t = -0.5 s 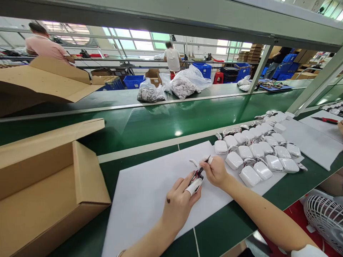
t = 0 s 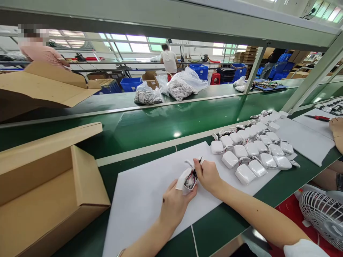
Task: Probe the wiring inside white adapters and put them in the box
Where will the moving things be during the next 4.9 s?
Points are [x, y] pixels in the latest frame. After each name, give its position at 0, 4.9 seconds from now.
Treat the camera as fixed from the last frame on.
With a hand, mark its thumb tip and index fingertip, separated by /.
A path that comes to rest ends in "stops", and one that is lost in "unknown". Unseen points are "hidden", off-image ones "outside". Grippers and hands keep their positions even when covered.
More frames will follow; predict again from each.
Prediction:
empty white foam sheet: [160, 198] [207, 202]
right hand: [196, 161]/[198, 172] [223, 181]/[226, 183]

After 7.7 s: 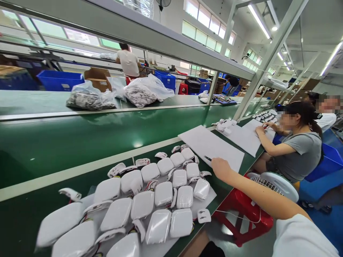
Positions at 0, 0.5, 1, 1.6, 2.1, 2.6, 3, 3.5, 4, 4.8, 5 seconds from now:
black tweezers: hidden [210, 151] [199, 178] [186, 188] outside [150, 184] [147, 214] [148, 212] [156, 194] [148, 209] [153, 213]
foam sheet loaded with white adapters: hidden hidden [151, 185] [154, 174] stops
white wired adapter: hidden hidden [184, 194] [184, 191] [160, 233] [141, 251] [142, 254] [144, 254] [147, 254] [157, 250] [158, 246]
white wired adapter: hidden hidden [138, 212] [142, 196] stops

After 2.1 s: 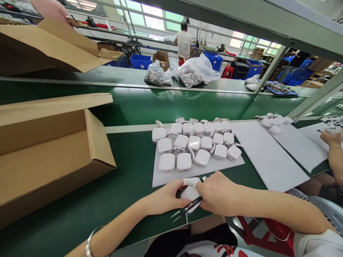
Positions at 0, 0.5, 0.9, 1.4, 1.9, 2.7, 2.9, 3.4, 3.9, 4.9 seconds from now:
black tweezers: [188, 208] [195, 155] [190, 176] [189, 175] [197, 164] [189, 172] [192, 177] [190, 178] stops
white wired adapter: [190, 193] [176, 197] [176, 199] [178, 200] [179, 201] [186, 203] [187, 201] [186, 202] [186, 204] [184, 206]
left hand: [194, 203]/[195, 193] [178, 198]/[168, 186] [176, 199]/[172, 188] [177, 200]/[172, 190] [177, 201]/[171, 190] [180, 199]/[174, 192] [178, 200]/[172, 195] [178, 201]/[172, 192] [180, 201]/[175, 192] [180, 200]/[176, 191]
right hand: [202, 202]/[202, 195] [194, 151]/[193, 160] [188, 171]/[187, 163] [186, 170]/[190, 165] [192, 162]/[192, 165] [182, 186]/[185, 181] [180, 183]/[182, 182] [175, 188]/[178, 183] [177, 196]/[176, 190] [178, 193]/[175, 190]

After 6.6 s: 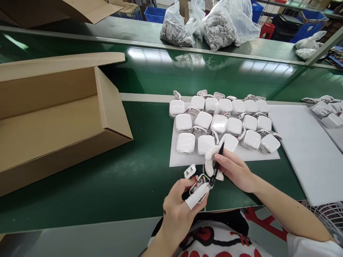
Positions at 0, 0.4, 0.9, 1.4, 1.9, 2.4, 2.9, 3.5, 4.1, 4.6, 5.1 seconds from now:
black tweezers: [217, 164] [219, 160] [221, 163] [227, 172] [245, 172] [216, 179] [259, 182] [222, 171] [217, 177] [221, 173] [214, 175]
white wired adapter: [198, 188] [200, 187] [203, 188] stops
left hand: [201, 189]/[203, 189] [202, 190]/[203, 189] [205, 190]/[207, 188] [207, 189]/[211, 185] [208, 190]/[211, 185] [206, 190]/[209, 185] [209, 189]/[211, 181] [207, 189]/[210, 183] [207, 189]/[211, 184] stops
right hand: [215, 154]/[211, 161] [214, 163]/[213, 172] [219, 164]/[225, 175] [221, 178]/[212, 181] [231, 176]/[222, 184] [211, 180]/[218, 188] [247, 187]/[229, 189] [218, 179]/[213, 180] [211, 182]/[212, 181] [220, 174]/[214, 180] [213, 176]/[212, 181]

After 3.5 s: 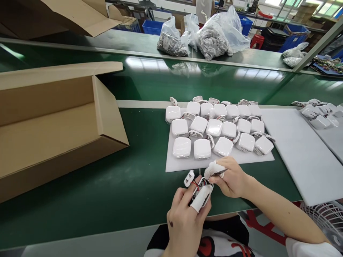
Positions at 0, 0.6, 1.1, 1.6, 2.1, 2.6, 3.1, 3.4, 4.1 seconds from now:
black tweezers: [217, 173] [212, 180] [216, 175] [209, 178] [220, 175] [209, 181] [219, 163] [216, 163] [215, 170]
left hand: [204, 193]/[207, 186] [204, 193]/[208, 187] [203, 194]/[206, 189] [203, 195]/[206, 189] [203, 193]/[189, 182] [202, 193]/[193, 183] stops
right hand: [212, 181]/[209, 183] [206, 184]/[208, 184] [214, 176]/[210, 183] [208, 179]/[208, 184] [214, 178]/[212, 184] [208, 185]/[208, 185] [213, 163]/[230, 178] [211, 162]/[227, 177] [213, 176]/[213, 182]

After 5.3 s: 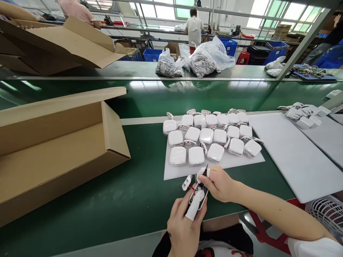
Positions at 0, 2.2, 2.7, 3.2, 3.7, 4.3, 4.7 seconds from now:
black tweezers: [203, 176] hidden hidden [231, 164] [231, 157] [230, 159] [230, 163]
white wired adapter: [196, 156] [196, 156] [196, 156] [196, 156] [198, 155] [200, 164] [201, 175]

